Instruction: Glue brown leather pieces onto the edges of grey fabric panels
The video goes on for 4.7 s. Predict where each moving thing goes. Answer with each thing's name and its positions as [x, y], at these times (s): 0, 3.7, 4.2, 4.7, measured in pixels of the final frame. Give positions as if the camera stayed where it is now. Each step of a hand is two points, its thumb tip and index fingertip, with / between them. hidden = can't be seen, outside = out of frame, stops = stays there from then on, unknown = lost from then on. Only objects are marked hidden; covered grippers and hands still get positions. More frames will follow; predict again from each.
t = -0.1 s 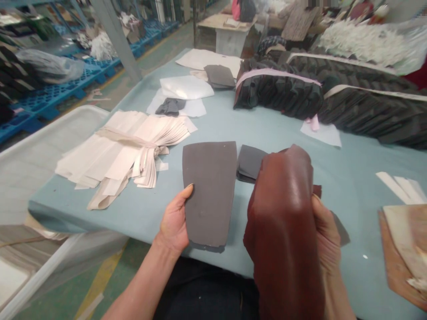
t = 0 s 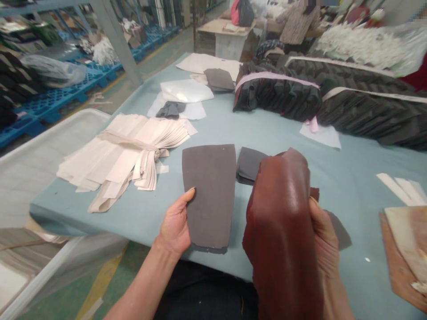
small grey fabric panel stack: [209, 196] hidden hidden [185, 185]
bunch of grey-backed brown leather pieces: [283, 238] [269, 165] stops
right hand: [303, 199]/[277, 192] [255, 181]/[259, 167] [273, 183]/[281, 167] [276, 179]/[272, 166]

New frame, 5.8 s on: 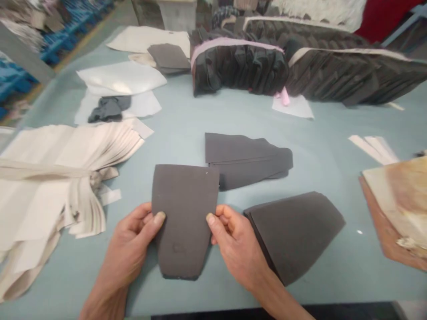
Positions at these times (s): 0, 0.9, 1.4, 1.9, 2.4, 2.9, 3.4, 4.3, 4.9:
small grey fabric panel stack: [185, 219] [175, 221] [167, 135] [177, 122] stops
large grey fabric panel stack: [296, 231] [296, 231] [296, 231] [296, 231] [296, 231] [298, 225] [302, 225] [300, 226] [297, 231]
left hand: [165, 215]/[166, 206] [148, 208]/[159, 200] [154, 114]/[154, 119] [206, 139]/[193, 129] [231, 180]/[218, 145] [244, 176]/[234, 139] [247, 178]/[233, 138] [270, 204]/[259, 195] [285, 294]/[264, 213]

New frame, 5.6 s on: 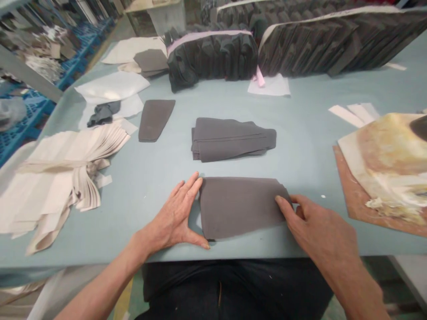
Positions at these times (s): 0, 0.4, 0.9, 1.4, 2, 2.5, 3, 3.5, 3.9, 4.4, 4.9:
left hand: [208, 251]/[201, 179] [216, 240]/[197, 182] [209, 218]/[197, 183] [204, 213]/[209, 188] [202, 210]/[210, 186] stops
right hand: [280, 202]/[286, 207] [279, 200]/[288, 207] [277, 202]/[285, 209] [299, 187]/[286, 196] [296, 211]/[290, 223] [284, 210]/[289, 230] [296, 210]/[296, 237] [295, 213]/[297, 235] [320, 221]/[319, 243] [385, 298]/[394, 314] [297, 219]/[293, 216]

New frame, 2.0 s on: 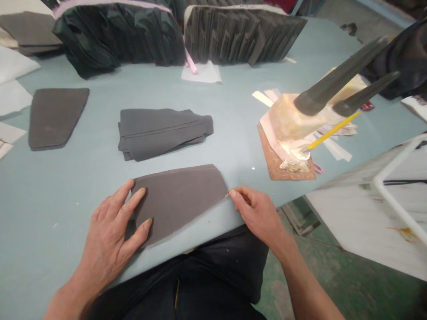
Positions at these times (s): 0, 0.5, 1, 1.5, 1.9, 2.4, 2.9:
right hand: [231, 190]/[231, 201] [225, 192]/[232, 208] [231, 189]/[236, 212] [231, 191]/[236, 210] [247, 192]/[251, 211] [296, 232]/[302, 240] [233, 196]/[233, 194]

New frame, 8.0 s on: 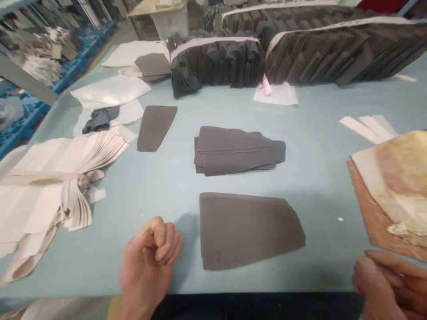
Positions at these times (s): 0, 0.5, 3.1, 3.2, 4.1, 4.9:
brown leather piece: hidden hidden hidden hidden [226, 141] [218, 133]
left hand: [154, 221]/[157, 249] [157, 224]/[178, 233] [193, 168]/[190, 167] [195, 157]/[189, 154] [197, 140]/[200, 136] [187, 138]/[186, 122]

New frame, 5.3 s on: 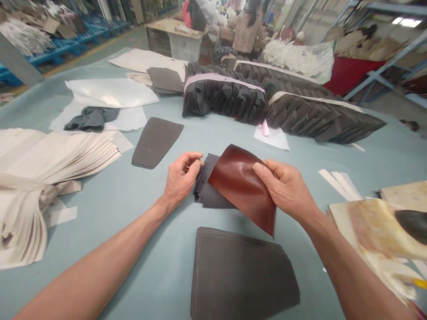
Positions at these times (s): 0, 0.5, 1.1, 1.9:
brown leather piece: [246, 185] [274, 233] [239, 295] [250, 294]
left hand: [199, 162]/[202, 158] [218, 167]/[216, 162] [224, 279]/[218, 259] [210, 275]/[199, 286]
right hand: [252, 163]/[263, 184] [280, 197]/[283, 218] [246, 266]/[249, 272] [290, 273]/[292, 288]

